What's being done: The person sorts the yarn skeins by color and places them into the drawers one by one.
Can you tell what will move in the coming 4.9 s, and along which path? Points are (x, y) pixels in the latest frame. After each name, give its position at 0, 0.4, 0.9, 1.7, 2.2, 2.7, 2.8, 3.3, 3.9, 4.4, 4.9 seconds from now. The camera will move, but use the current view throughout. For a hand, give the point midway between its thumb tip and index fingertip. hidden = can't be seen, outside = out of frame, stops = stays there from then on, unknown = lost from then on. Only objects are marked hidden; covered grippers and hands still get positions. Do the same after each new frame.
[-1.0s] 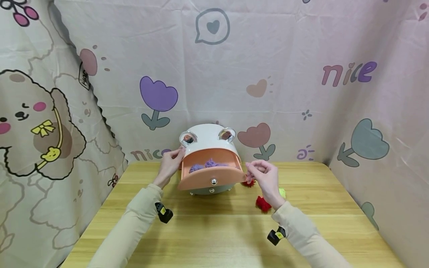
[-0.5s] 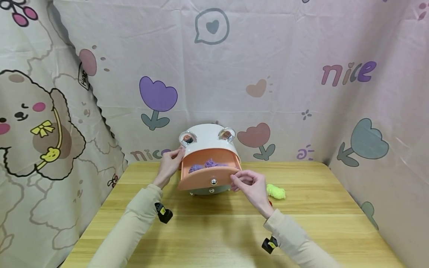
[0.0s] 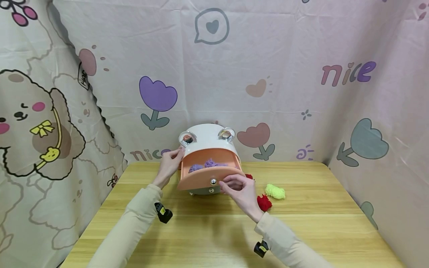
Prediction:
peach-pink drawer: (212, 173) (212, 173) (212, 173) (211, 171) (210, 167) (210, 163) (210, 163) (210, 160) stops
right hand: (217, 185) (212, 186) (209, 186) (209, 183) (207, 175) (206, 170) (206, 169) (205, 165) (205, 164) (205, 164) (207, 177)

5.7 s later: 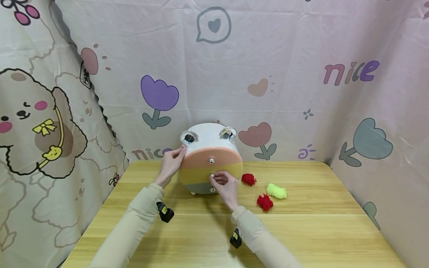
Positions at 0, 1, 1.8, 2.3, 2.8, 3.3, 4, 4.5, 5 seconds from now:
yellow drawer: (211, 175) (211, 176) (212, 178) (213, 181) (213, 183) stops
right hand: (207, 179) (207, 180) (208, 187) (209, 192) (209, 197) (210, 201) (210, 204) (211, 204) (223, 202)

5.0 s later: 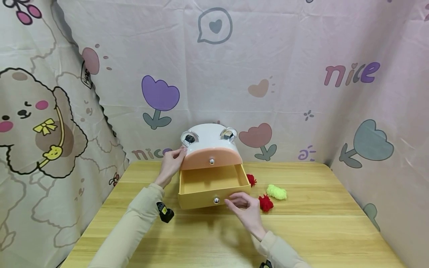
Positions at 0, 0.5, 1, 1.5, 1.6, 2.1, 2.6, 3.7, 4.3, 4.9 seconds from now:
red yarn skein: (265, 203) (265, 203) (265, 203) (265, 203) (265, 203) (265, 203) (265, 202) (265, 201) (265, 193) (263, 178)
right hand: (223, 203) (244, 195) (260, 191) (264, 194) (264, 195) (263, 201) (262, 205) (262, 205) (263, 195) (261, 180)

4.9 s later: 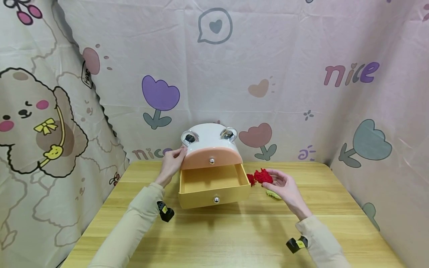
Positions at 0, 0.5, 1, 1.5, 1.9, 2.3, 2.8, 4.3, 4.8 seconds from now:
red yarn skein: (263, 177) (251, 170) (234, 167) (219, 165) (210, 166) (193, 191) stops
right hand: (261, 180) (248, 172) (230, 169) (215, 168) (206, 168) (205, 167) (207, 168) (248, 158) (249, 167)

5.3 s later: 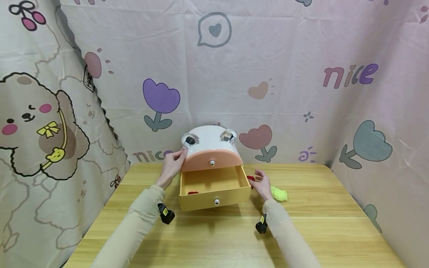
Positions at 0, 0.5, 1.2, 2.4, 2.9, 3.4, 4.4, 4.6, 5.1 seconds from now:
red yarn skein: (251, 180) (252, 180) (252, 180) (251, 178) (251, 174) (251, 167) (245, 159) (241, 161) (234, 164)
right hand: (249, 177) (249, 181) (248, 182) (247, 183) (248, 178) (250, 171) (244, 163) (240, 165) (233, 168)

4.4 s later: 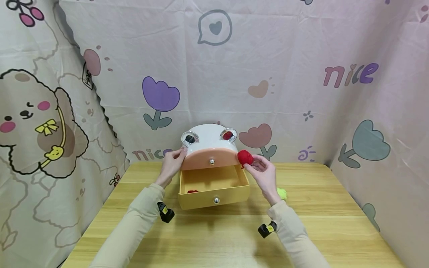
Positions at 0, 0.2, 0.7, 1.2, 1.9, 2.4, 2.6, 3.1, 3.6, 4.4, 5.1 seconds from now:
red yarn skein: (245, 158) (241, 160) (234, 163) (228, 172) stops
right hand: (244, 162) (240, 164) (233, 167) (233, 167) (232, 171) (224, 184) (220, 190) (215, 200) (212, 204) stops

